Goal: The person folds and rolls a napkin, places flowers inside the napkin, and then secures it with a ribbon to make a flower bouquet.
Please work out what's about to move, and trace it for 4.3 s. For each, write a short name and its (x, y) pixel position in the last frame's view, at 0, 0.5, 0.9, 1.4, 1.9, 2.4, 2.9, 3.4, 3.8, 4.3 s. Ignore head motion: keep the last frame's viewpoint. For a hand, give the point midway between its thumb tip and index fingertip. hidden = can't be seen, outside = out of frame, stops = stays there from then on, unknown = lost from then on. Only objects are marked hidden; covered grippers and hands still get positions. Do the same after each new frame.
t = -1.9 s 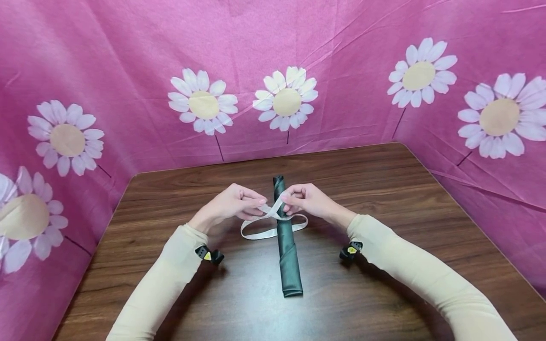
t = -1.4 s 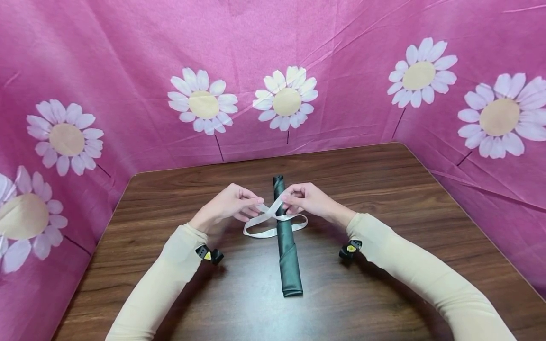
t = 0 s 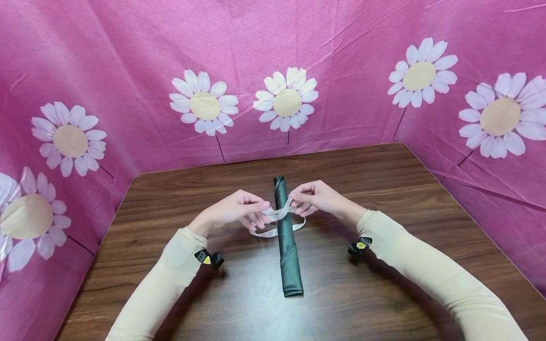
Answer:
white ribbon: (281, 214) (283, 221) (284, 222) (284, 223) (283, 221) (285, 223) stops
left hand: (275, 211) (278, 233) (277, 241) (276, 240) (281, 224) (284, 232) (285, 237) stops
right hand: (296, 199) (299, 204) (301, 209) (303, 210) (304, 207) (301, 213) (300, 214) (299, 214) (301, 214) (308, 219)

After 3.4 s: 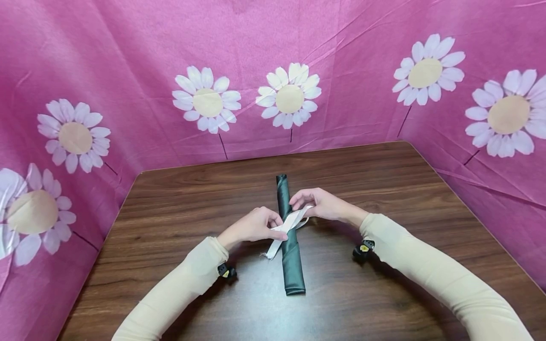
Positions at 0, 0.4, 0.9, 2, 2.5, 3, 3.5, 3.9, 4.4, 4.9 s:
left hand: (290, 238) (289, 238) (287, 236) (283, 225) (286, 215) (282, 209) (274, 210) (266, 213) (256, 223) (248, 223)
right hand: (302, 212) (304, 213) (310, 217) (310, 214) (305, 209) (307, 216) (312, 221) (318, 223) (328, 225) (338, 223)

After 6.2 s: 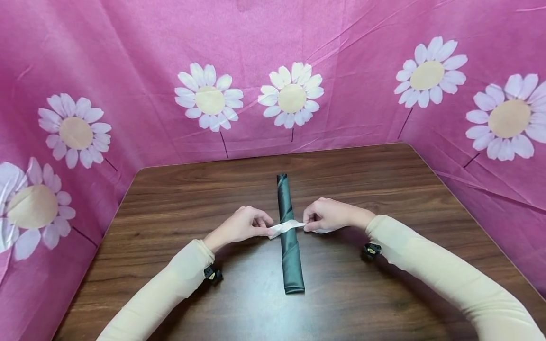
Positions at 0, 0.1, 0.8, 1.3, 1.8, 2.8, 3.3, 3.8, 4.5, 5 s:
white ribbon: (288, 225) (288, 225) (286, 223) (287, 223) (287, 225) (287, 226) (288, 225) (289, 225) (287, 210) (287, 208)
rolled dark green napkin: (288, 235) (288, 235) (288, 235) (288, 235) (288, 235) (288, 235) (288, 235) (288, 235) (287, 221) (287, 216)
left hand: (278, 231) (277, 231) (270, 228) (286, 227) (284, 229) (280, 230) (284, 229) (286, 228) (285, 210) (282, 216)
right hand: (313, 232) (316, 231) (324, 225) (302, 232) (307, 238) (317, 232) (304, 237) (304, 230) (300, 214) (304, 211)

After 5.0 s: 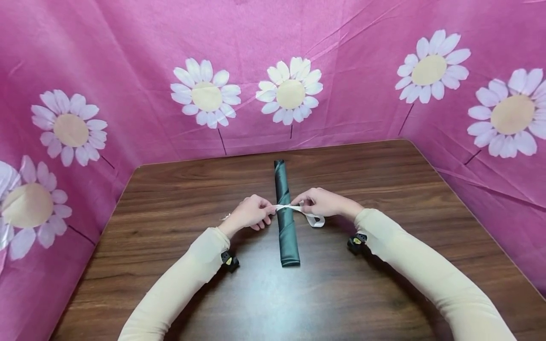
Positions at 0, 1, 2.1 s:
left hand: (280, 215) (277, 213) (235, 216)
right hand: (303, 209) (304, 214) (325, 182)

